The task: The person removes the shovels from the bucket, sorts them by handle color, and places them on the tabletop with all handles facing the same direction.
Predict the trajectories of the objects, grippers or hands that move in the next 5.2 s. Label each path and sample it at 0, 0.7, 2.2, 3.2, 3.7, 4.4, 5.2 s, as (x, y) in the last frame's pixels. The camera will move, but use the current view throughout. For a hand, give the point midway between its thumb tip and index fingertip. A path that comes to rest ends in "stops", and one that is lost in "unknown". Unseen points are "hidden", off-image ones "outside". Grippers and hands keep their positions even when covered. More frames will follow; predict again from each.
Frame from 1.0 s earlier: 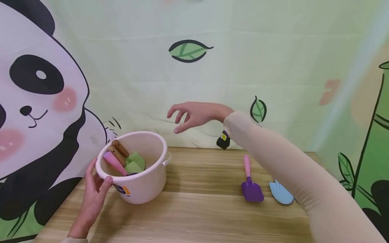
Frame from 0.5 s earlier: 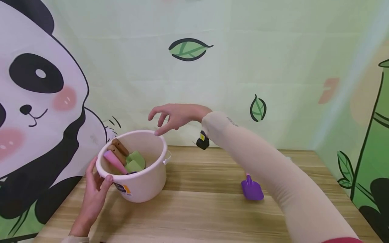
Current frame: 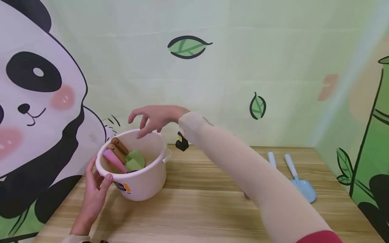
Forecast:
purple shovel with pink handle: (121, 167) (121, 167) (121, 166) (122, 163) (120, 160) (118, 154) (125, 140)
right hand: (136, 131) (117, 144) (112, 154) (115, 149) (114, 143) (113, 133) (122, 119)

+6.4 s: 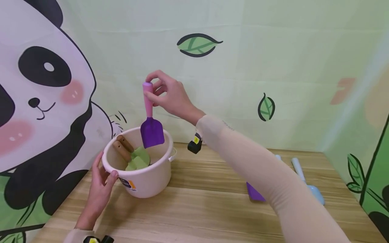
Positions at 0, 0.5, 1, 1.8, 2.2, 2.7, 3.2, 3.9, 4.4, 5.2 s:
purple shovel with pink handle: (150, 117) (171, 107) (193, 109) (226, 125) (237, 130) (241, 137) (238, 149) (235, 164) (237, 170) (237, 174)
right hand: (148, 92) (170, 82) (192, 85) (224, 101) (235, 107) (238, 113) (233, 124) (230, 138) (230, 143) (230, 148)

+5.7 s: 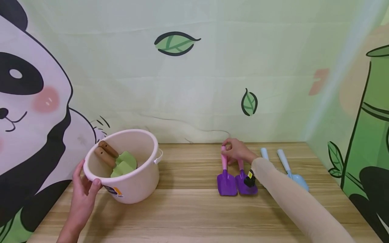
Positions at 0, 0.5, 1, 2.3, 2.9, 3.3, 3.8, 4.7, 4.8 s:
right hand: (218, 147) (218, 149) (218, 149) (216, 142) (211, 141) (206, 135) (205, 133) (195, 130) (193, 129)

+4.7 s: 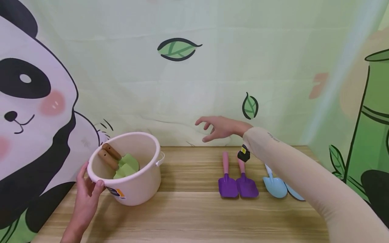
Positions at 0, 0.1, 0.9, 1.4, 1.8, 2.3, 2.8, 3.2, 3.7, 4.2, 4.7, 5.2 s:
right hand: (197, 132) (195, 132) (166, 130) (146, 131) (135, 132) (122, 137) (111, 147) (106, 154) (106, 156) (108, 155) (113, 153) (115, 151)

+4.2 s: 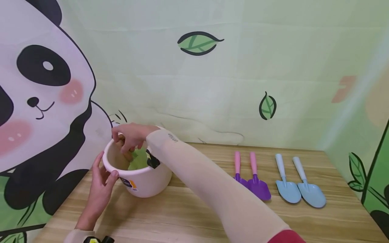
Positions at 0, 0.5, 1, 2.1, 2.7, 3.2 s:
green trowel with wooden handle: (133, 152) (134, 156) (134, 157) (141, 142) (141, 124) (155, 108)
right hand: (123, 147) (128, 145) (130, 143) (139, 124) (142, 105) (155, 87)

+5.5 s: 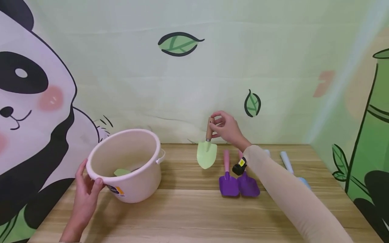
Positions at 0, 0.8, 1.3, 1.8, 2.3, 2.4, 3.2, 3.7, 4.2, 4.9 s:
green trowel with wooden handle: (208, 142) (206, 159) (205, 162) (204, 166) (203, 169) (203, 170) (203, 172) stops
right hand: (206, 122) (204, 136) (203, 141) (201, 144) (200, 148) (199, 148) (199, 152) (200, 152) (200, 150) (198, 141)

